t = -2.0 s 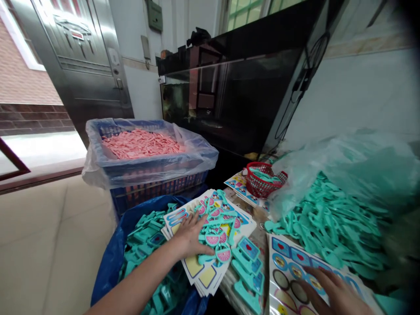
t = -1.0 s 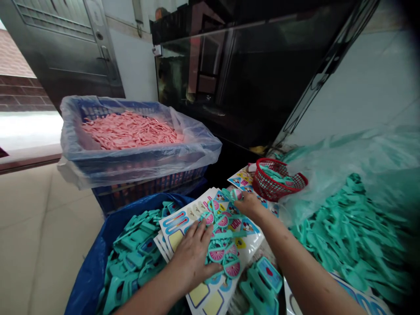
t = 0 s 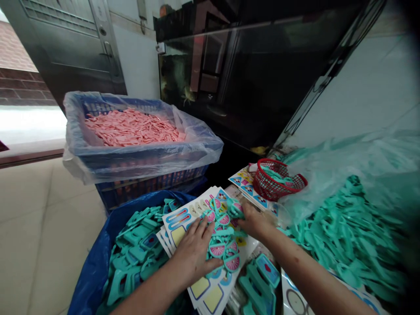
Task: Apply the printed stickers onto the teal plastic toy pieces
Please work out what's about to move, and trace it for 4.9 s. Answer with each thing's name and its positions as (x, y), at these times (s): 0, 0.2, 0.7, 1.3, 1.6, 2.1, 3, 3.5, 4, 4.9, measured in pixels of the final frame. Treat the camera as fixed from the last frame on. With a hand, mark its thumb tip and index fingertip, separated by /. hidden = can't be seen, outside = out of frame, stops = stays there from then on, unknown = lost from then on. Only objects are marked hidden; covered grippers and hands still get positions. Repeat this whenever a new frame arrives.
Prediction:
large bunch of teal toy pieces with pink stickers: (229, 208) (230, 209) (216, 200) (245, 203) (236, 231) (234, 228) (314, 264) outside outside hidden
small bunch of teal toy pieces with pink stickers: (224, 255) (224, 255) (224, 255) (224, 255) (224, 255) (224, 255) (231, 248) (215, 227) outside hidden

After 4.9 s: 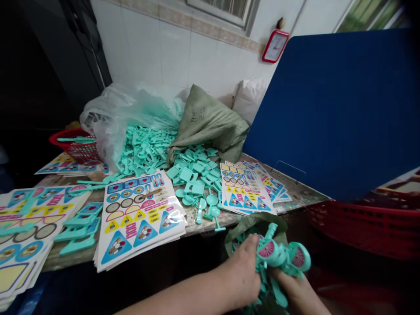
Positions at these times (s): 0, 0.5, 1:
large bunch of teal toy pieces with pink stickers: (290, 259) (244, 256) hidden
left hand: (255, 282)/(256, 240) (153, 242)/(165, 233) (29, 236)/(3, 225)
right hand: (265, 263)/(258, 255) (256, 262)/(251, 251) (110, 213)/(110, 215)

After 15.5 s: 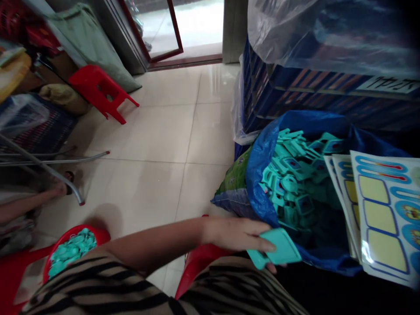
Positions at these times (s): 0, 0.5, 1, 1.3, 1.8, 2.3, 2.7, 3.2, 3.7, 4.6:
teal monitor-shaped toy piece: (274, 248) (285, 262) outside hidden outside outside hidden hidden hidden hidden
left hand: (292, 261)/(303, 282) (301, 271)/(304, 283) unknown

